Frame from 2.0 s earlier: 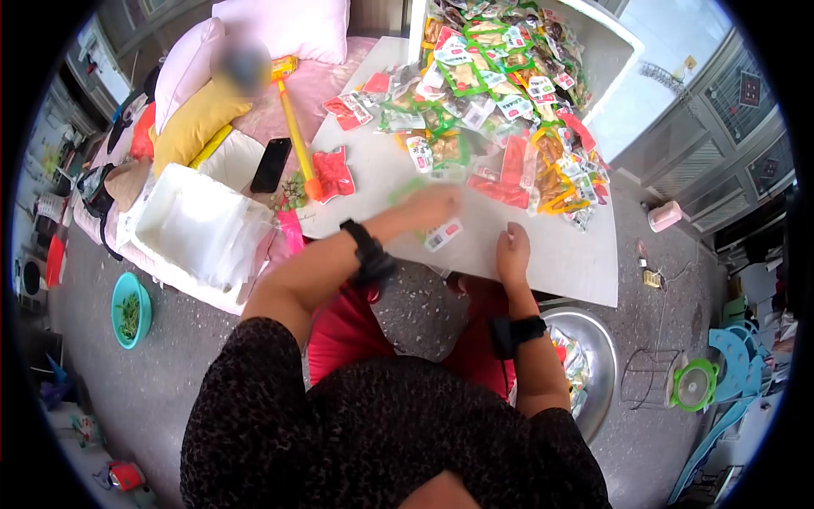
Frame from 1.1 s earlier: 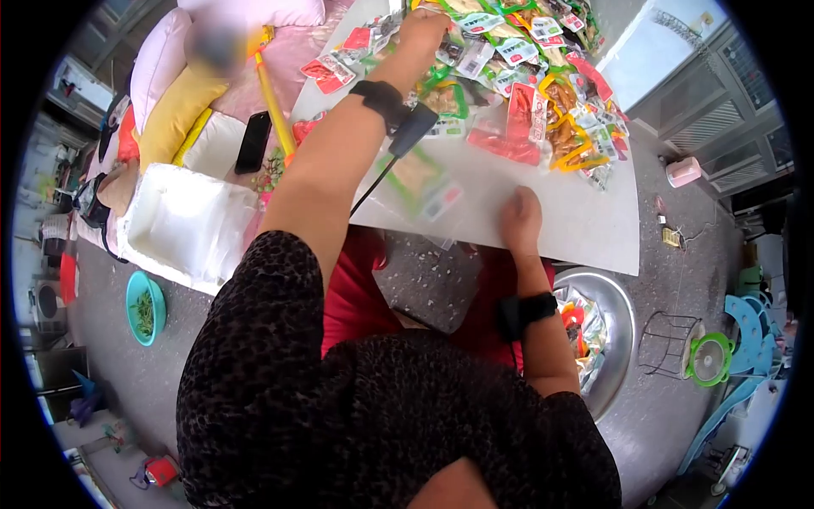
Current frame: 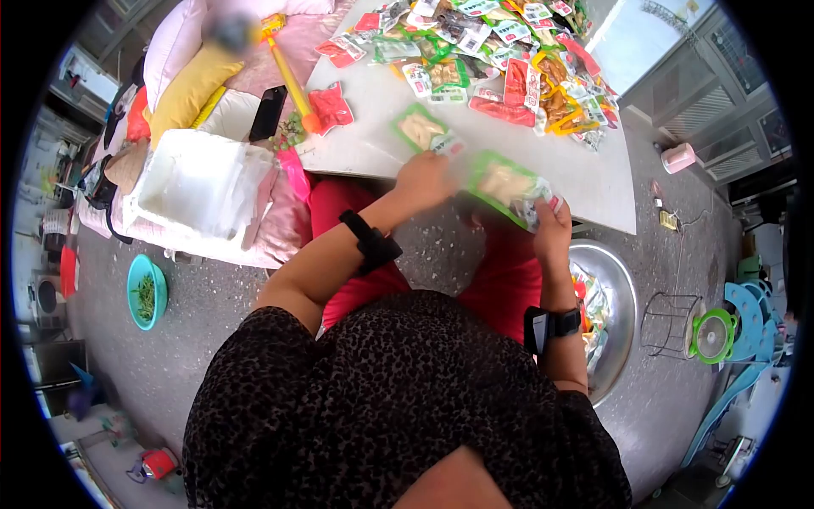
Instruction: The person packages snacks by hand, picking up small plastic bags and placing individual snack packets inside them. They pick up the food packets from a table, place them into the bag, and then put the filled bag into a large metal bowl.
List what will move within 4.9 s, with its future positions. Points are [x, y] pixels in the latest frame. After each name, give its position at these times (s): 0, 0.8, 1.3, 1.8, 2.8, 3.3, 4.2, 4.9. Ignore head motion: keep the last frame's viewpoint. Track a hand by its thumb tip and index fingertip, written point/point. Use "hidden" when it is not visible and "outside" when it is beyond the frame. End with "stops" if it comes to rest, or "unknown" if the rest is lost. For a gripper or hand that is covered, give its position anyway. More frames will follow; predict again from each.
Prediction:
green snack packet: [511, 191] [511, 171] [518, 162] [508, 165] [468, 146] [415, 144] [410, 136] [407, 134]
left hand: [455, 184]/[444, 167] [460, 170]/[453, 170] [458, 171]/[453, 174] [461, 173]/[456, 174] [464, 169]/[462, 164] [470, 176]/[469, 163] [451, 173]/[454, 151] [451, 169]/[453, 149]
right hand: [540, 200]/[536, 191] [533, 180]/[530, 169] [540, 175]/[538, 165] [529, 175]/[527, 165] [495, 152]/[489, 142] [471, 160]/[468, 159] [539, 91]/[543, 89] [510, 39]/[515, 34]

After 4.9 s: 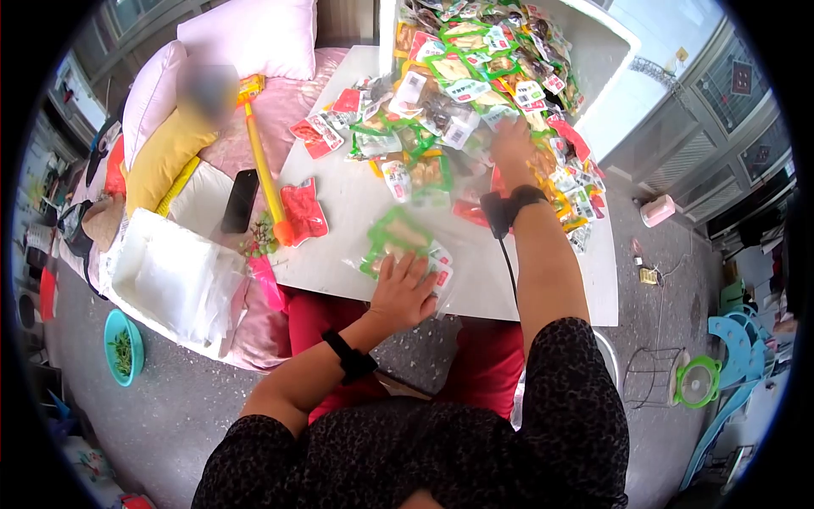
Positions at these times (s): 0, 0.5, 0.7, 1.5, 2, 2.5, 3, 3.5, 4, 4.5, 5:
clear plastic bag: [404, 252] [398, 254] [397, 254] [405, 279] [406, 282] [406, 272] [407, 280] [408, 283] [408, 284] [410, 272] [413, 277]
green snack packet: [410, 241] [403, 240] [401, 240] [413, 260] [417, 264] [418, 255] [419, 263] [418, 265] [418, 267] [418, 254] [420, 260]
green snack packet: [385, 258] [382, 258] [382, 259] [394, 284] [398, 288] [395, 276] [396, 283] [396, 287] [397, 290] [399, 278] [401, 282]
green snack packet: [496, 125] [498, 151] [517, 198] [460, 295] [494, 310] [488, 330] [505, 326] [479, 350] [487, 338] [491, 329] [490, 318]
left hand: [432, 298]/[435, 277] [430, 300]/[434, 279] [431, 301]/[435, 280] [456, 300]/[459, 287] [454, 336]/[451, 315] [433, 312]/[433, 301] [453, 318]/[443, 300] [445, 328]/[453, 310] [449, 323]/[456, 308] [444, 310]/[441, 304] [450, 312]/[445, 310]
right hand: [501, 130]/[506, 124] [525, 156]/[525, 150] [542, 193]/[543, 184] [522, 307]/[525, 292] [511, 331]/[509, 319] [513, 337]/[508, 330] [518, 343]/[524, 333] [496, 362]/[514, 340] [512, 346]/[511, 342] [513, 340]/[515, 338] [515, 329]/[513, 322]

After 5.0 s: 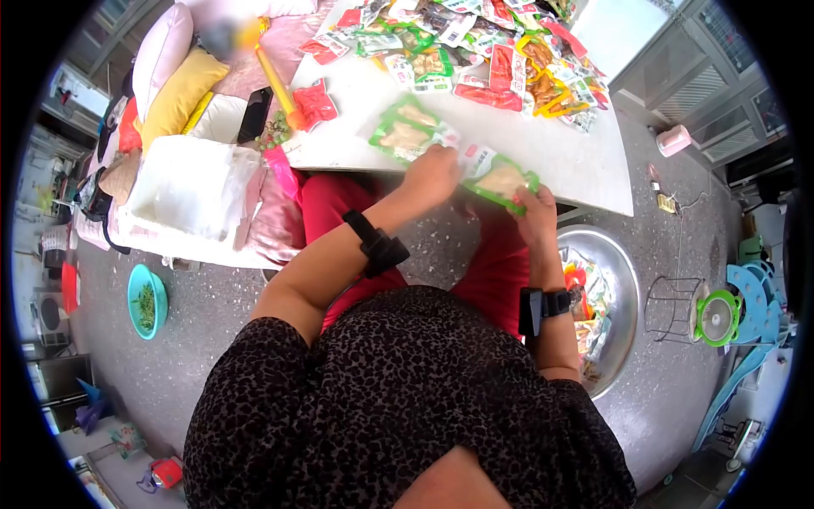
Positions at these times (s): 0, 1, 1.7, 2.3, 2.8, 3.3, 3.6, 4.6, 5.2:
clear plastic bag: [416, 132] [426, 142] [426, 143] [436, 145] [438, 145] [478, 196] [521, 247] [583, 288] hidden
green snack packet: [497, 178] [483, 173] [473, 165] [442, 138] [442, 136] [481, 203] [520, 254] hidden hidden
left hand: [455, 164]/[450, 165] [472, 180]/[466, 181] [470, 190]/[466, 187] [466, 197]/[474, 181] [451, 183]/[461, 173] [461, 158]/[471, 153] [482, 205]/[487, 202] [379, 190]/[380, 191] [283, 108]/[282, 110]
right hand: [523, 188]/[521, 182] [496, 185]/[497, 187] [497, 182]/[495, 180] [478, 170]/[475, 164] [499, 171]/[499, 162] [520, 187]/[539, 152] [555, 246]/[559, 241] [617, 295]/[616, 296] [567, 245]/[567, 241]

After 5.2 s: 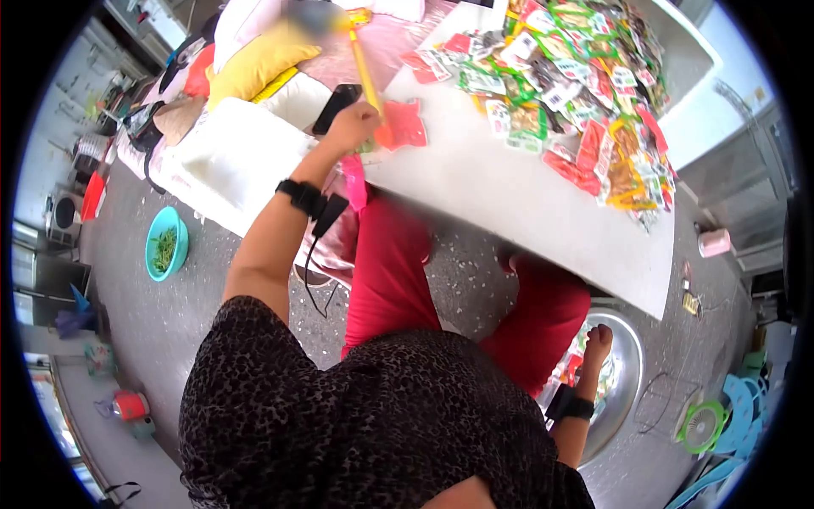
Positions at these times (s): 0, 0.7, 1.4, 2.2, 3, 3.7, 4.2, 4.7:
clear plastic bag: hidden hidden hidden hidden hidden [282, 183] [277, 170] [290, 128]
left hand: [377, 120]/[374, 121] [351, 103]/[335, 95] [350, 104]/[329, 83] [351, 106]/[328, 82] [356, 90]/[343, 87] [276, 182]/[269, 175] [258, 174]/[259, 177] [291, 145]/[289, 141]
right hand: [595, 331]/[596, 327] [589, 308]/[601, 306] [590, 307]/[600, 305] [590, 307]/[600, 304] [590, 304]/[599, 303] [591, 309]/[599, 305] [590, 309]/[595, 304] [595, 306]/[603, 300]

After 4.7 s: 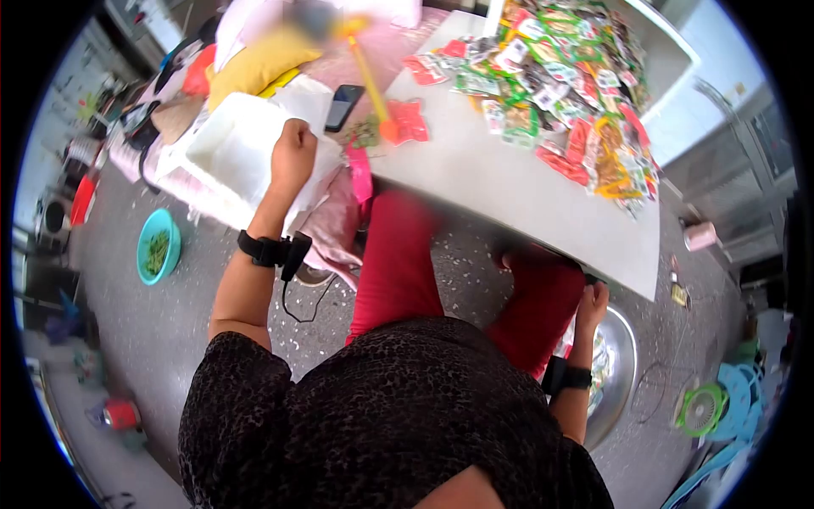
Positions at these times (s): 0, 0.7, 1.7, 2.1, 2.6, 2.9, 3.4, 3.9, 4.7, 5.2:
clear plastic bag: [305, 117] [503, 187] [525, 190] [526, 198] [530, 198] [520, 196] [508, 187] [517, 193] [518, 194] [524, 198]
small red snack packet: [407, 121] [407, 121] [404, 108] [469, 132] [534, 165] [534, 184] [540, 193] [560, 204] [567, 240] [558, 238]
left hand: [309, 131]/[307, 127] [520, 212]/[521, 200] [419, 131]/[419, 120] [486, 154]/[483, 147] [549, 190]/[550, 181] [534, 212]/[535, 196] [523, 216]/[522, 196] [539, 229]/[530, 221] [537, 215]/[532, 216] [546, 227]/[543, 226]
right hand: [590, 287]/[597, 282] [532, 204]/[528, 202] [557, 196]/[557, 190] [554, 209]/[553, 206] [560, 198]/[563, 195] [569, 200]/[576, 200] [549, 210]/[564, 202] [578, 225]/[586, 216] [593, 251]/[591, 246] [580, 234]/[577, 231]

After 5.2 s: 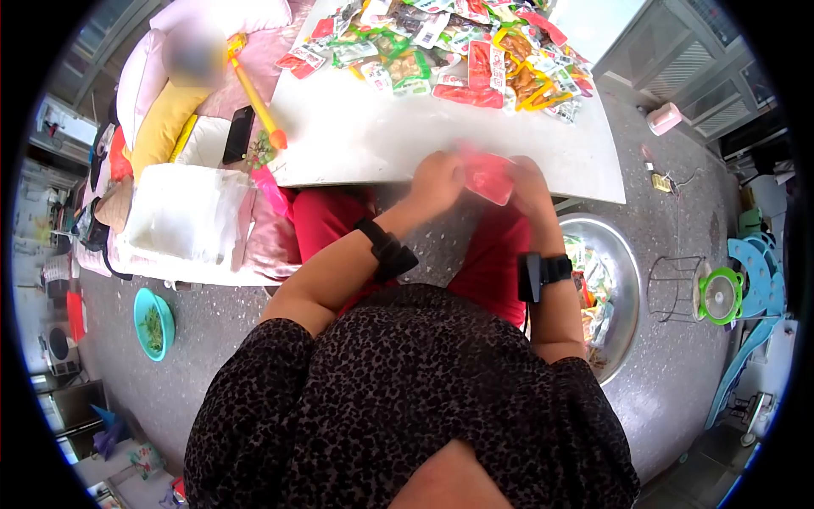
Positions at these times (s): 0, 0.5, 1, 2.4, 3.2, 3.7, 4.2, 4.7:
clear plastic bag: [422, 150] [408, 140] [394, 135] [394, 138] [390, 141] stops
small red snack packet: [485, 174] [444, 146] [418, 136] stops
red snack packet: [485, 65] [485, 65] [485, 65] [500, 165] [403, 153] [396, 154] stops
red snack packet: [468, 95] [468, 95] [468, 95] [468, 95] [468, 95] [470, 98] [466, 89] [494, 157]
left hand: [460, 170]/[458, 170] [459, 168]/[455, 169] [451, 159]/[448, 158] [449, 163]/[447, 162] [453, 175]/[456, 162] [443, 176]/[450, 158] [438, 183]/[441, 168] [437, 179]/[440, 171]
right hand: [506, 162]/[502, 160] [477, 150]/[477, 141] [460, 138]/[460, 127] [534, 187]/[526, 184] [452, 175]/[450, 183] [504, 102]/[504, 83] [494, 94]/[493, 95] [530, 175]/[523, 162]

